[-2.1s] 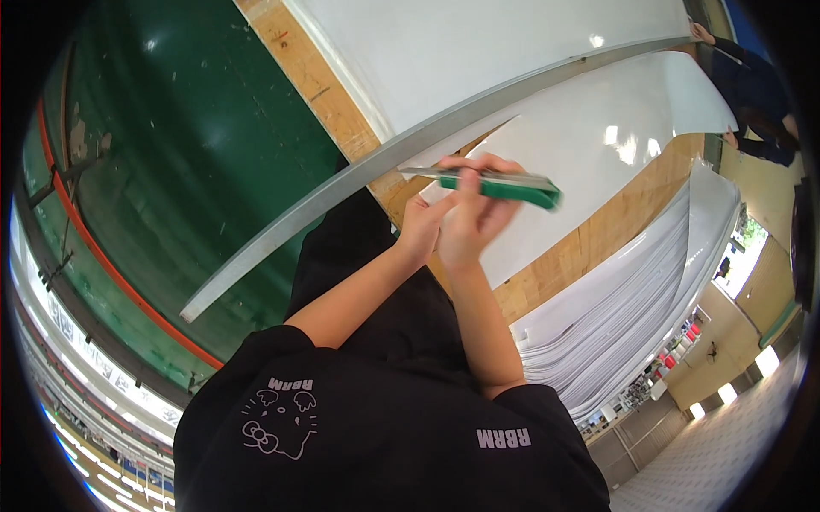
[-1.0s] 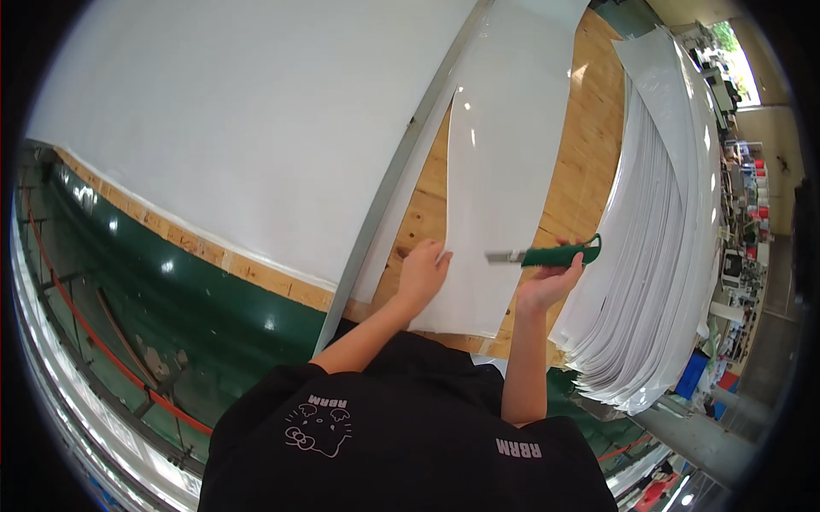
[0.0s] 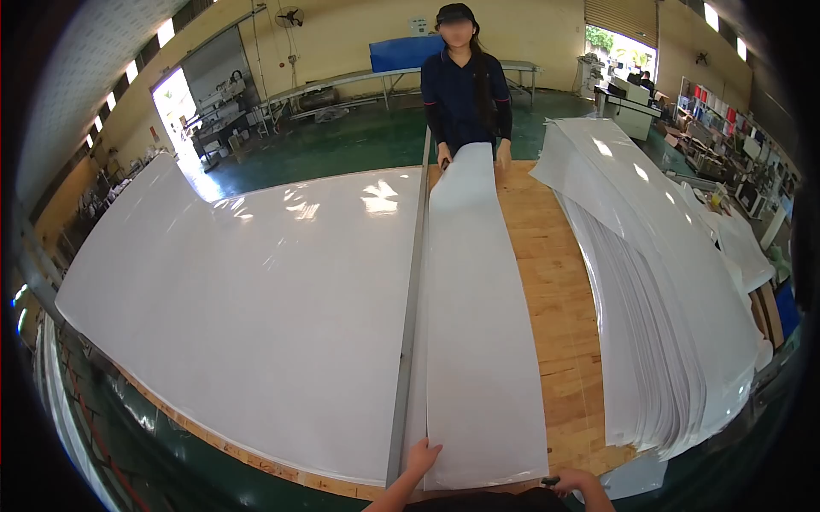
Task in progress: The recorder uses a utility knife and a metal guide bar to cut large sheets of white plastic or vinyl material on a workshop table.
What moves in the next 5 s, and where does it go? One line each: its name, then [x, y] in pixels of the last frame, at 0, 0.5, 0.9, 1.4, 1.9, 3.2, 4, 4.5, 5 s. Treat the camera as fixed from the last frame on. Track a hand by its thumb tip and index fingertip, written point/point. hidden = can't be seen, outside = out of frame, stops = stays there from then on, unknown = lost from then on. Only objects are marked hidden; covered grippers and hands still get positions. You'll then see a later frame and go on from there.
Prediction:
green utility knife: [550, 481] [551, 494] [536, 461] [554, 451] [619, 400] [610, 393] [733, 352] [735, 391] [735, 413]
cut white plastic strip: [478, 320] [480, 322] [480, 303] [482, 293] [481, 290] [480, 278] [568, 266] [638, 251] [689, 238]
left hand: [443, 445]/[432, 446] [446, 444]/[437, 438] [492, 414]/[485, 411] [509, 399]/[507, 403] [420, 435]/[405, 405] unknown
right hand: [546, 489]/[544, 486] [543, 498]/[542, 494] [516, 476]/[533, 443] [551, 447]/[548, 437] [600, 394]/[608, 391] [600, 389]/[601, 385] [728, 343]/[737, 319] unknown

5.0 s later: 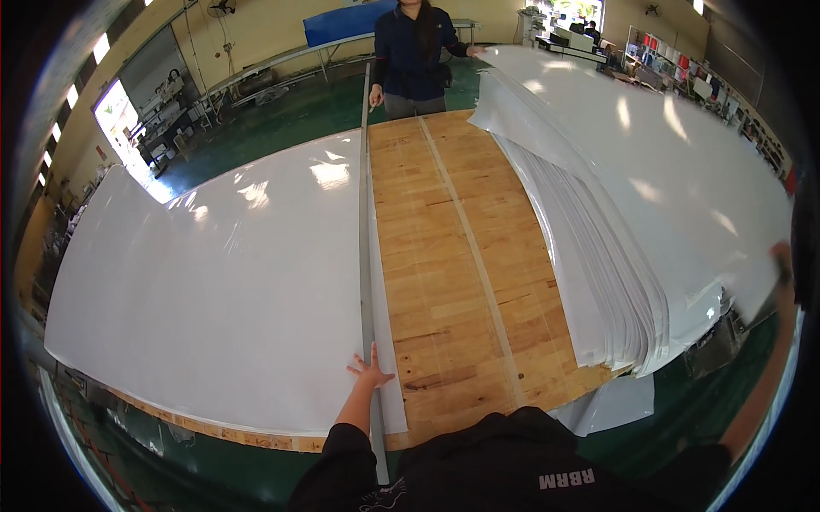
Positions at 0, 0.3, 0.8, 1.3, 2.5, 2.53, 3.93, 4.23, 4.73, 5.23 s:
green utility knife: [708, 327] [711, 338] [745, 294] [704, 269] [581, 471] [578, 465] [526, 508] outside outside outside
cut white plastic strip: [627, 158] [653, 152] [667, 145] [667, 145] [631, 161] [636, 154] [706, 205] [681, 210] [692, 248] [710, 241]
left hand: [395, 378]/[371, 346] [396, 392]/[369, 365] [386, 434]/[361, 414] [435, 448]/[404, 445] [580, 443]/[572, 441] [579, 441]/[573, 439] [541, 493]/[537, 491] outside outside outside

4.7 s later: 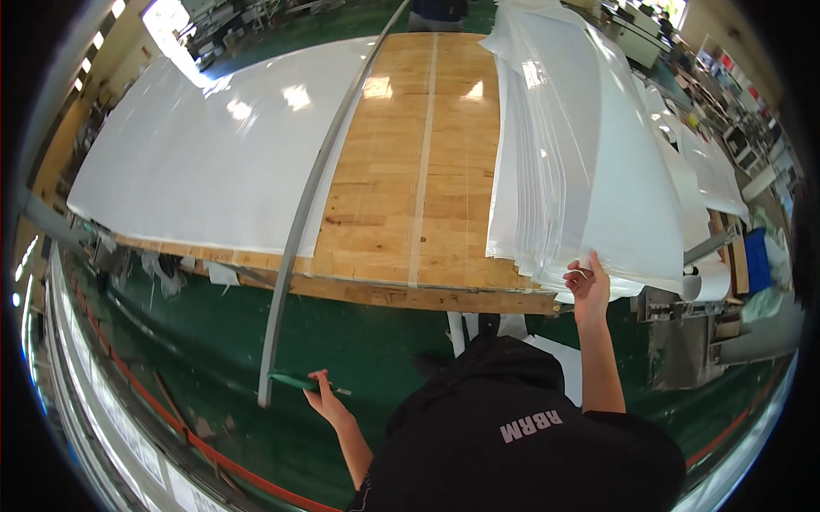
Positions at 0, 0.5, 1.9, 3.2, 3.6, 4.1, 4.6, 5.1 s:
green utility knife: [307, 384] [303, 371] [361, 300] [379, 325] [313, 238] [325, 237] stops
long metal guide bar: [316, 173] [316, 173] [316, 173] [316, 173] [301, 150] [262, 149] [244, 154] [241, 152]
cut white plastic strip: [630, 160] [664, 170] [662, 134] [359, 39] stops
left hand: [320, 375]/[318, 372] [317, 364]/[315, 362] [381, 300]/[378, 303] [372, 341]/[349, 314] [308, 329]/[293, 322] [251, 316]/[245, 313] [231, 303]/[227, 299] [234, 305]/[229, 301]
right hand: [596, 255]/[584, 260] [609, 289]/[601, 298] [602, 272]/[579, 280] [391, 323]/[380, 313] [311, 255]/[313, 254] [315, 256]/[308, 249] [315, 240]/[315, 246] [315, 245]/[315, 248]

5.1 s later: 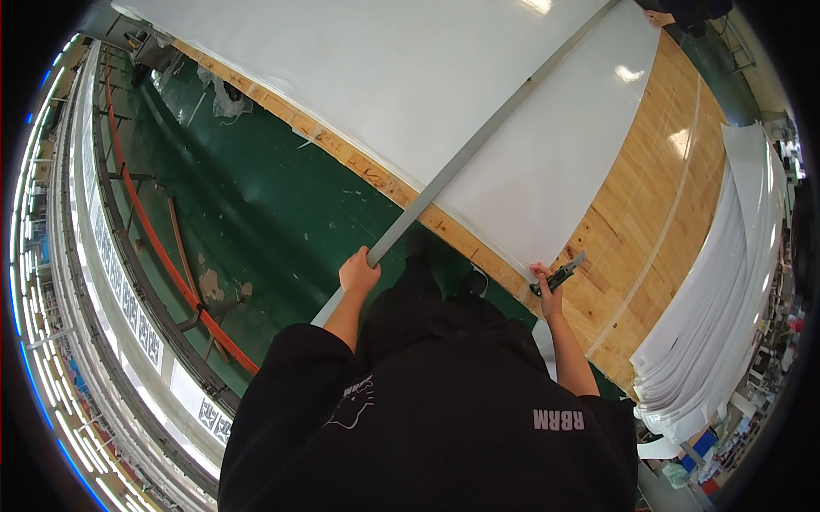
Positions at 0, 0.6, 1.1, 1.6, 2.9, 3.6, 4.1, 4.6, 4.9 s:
green utility knife: [559, 275] [554, 269] [557, 265] [559, 267] [564, 266] [558, 265] [542, 270] [542, 267] [561, 264]
long metal guide bar: [529, 82] [518, 83] [517, 79] [513, 80] stops
left hand: [376, 264]/[367, 254] [373, 264]/[364, 253] [378, 265]/[364, 258] [363, 267]/[365, 263] [378, 268]/[368, 258] [378, 271]/[367, 267] [385, 264]/[369, 260] [401, 241]/[390, 225] [403, 245]/[391, 225]

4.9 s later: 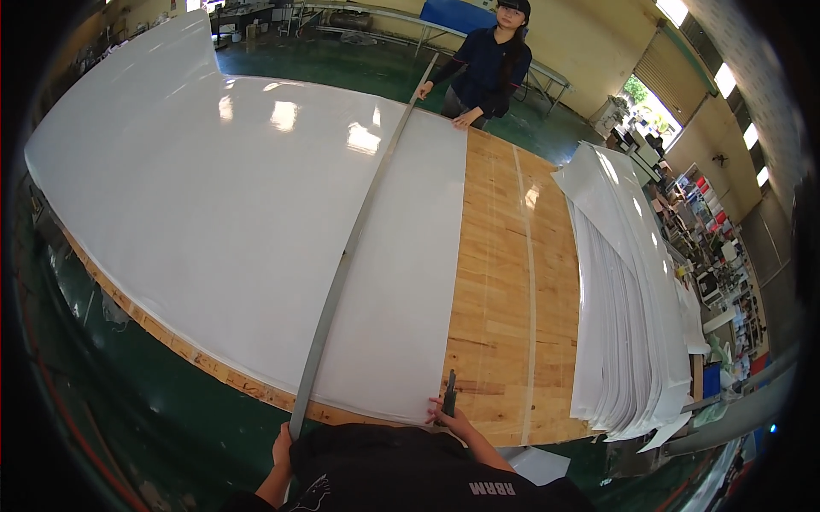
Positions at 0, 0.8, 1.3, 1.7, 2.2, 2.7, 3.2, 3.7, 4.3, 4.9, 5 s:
green utility knife: [450, 397] [449, 390] [489, 387] [494, 394] [493, 421] [492, 447] [494, 444] [484, 448] stops
left hand: [305, 437]/[287, 424] [294, 427]/[291, 429] stops
right hand: [434, 411]/[431, 402] [435, 406]/[431, 403] [482, 395]/[488, 398] [489, 398]/[499, 404] unknown

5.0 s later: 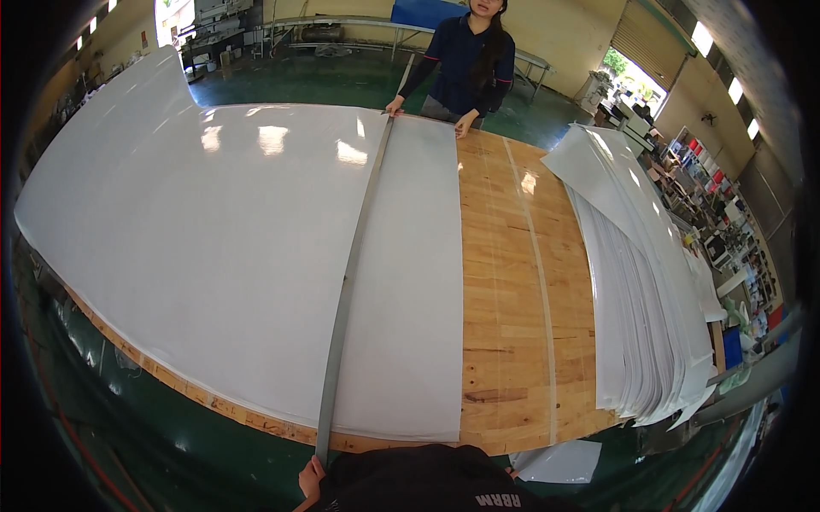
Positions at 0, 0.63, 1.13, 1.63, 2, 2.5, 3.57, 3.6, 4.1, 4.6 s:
green utility knife: [509, 454] [514, 454] [529, 444] [523, 449] [499, 459] [553, 450] [529, 418] [528, 417] [526, 418] [464, 432]
left hand: [314, 458]/[318, 468] [314, 456]/[318, 466] [314, 455]/[318, 463] [306, 451]/[316, 462] [308, 453]/[310, 460] [311, 454]/[310, 458] [312, 454]/[312, 452] [312, 455]/[311, 453] [312, 454]/[315, 459] [311, 455]/[313, 462]
right hand: [522, 462]/[520, 472] [517, 446]/[519, 450] [520, 443]/[525, 449] [515, 453]/[519, 456] [492, 465]/[506, 460] [542, 452]/[541, 457] [521, 427]/[527, 423] [521, 427]/[527, 421] [516, 423]/[523, 418] [469, 437]/[461, 427]

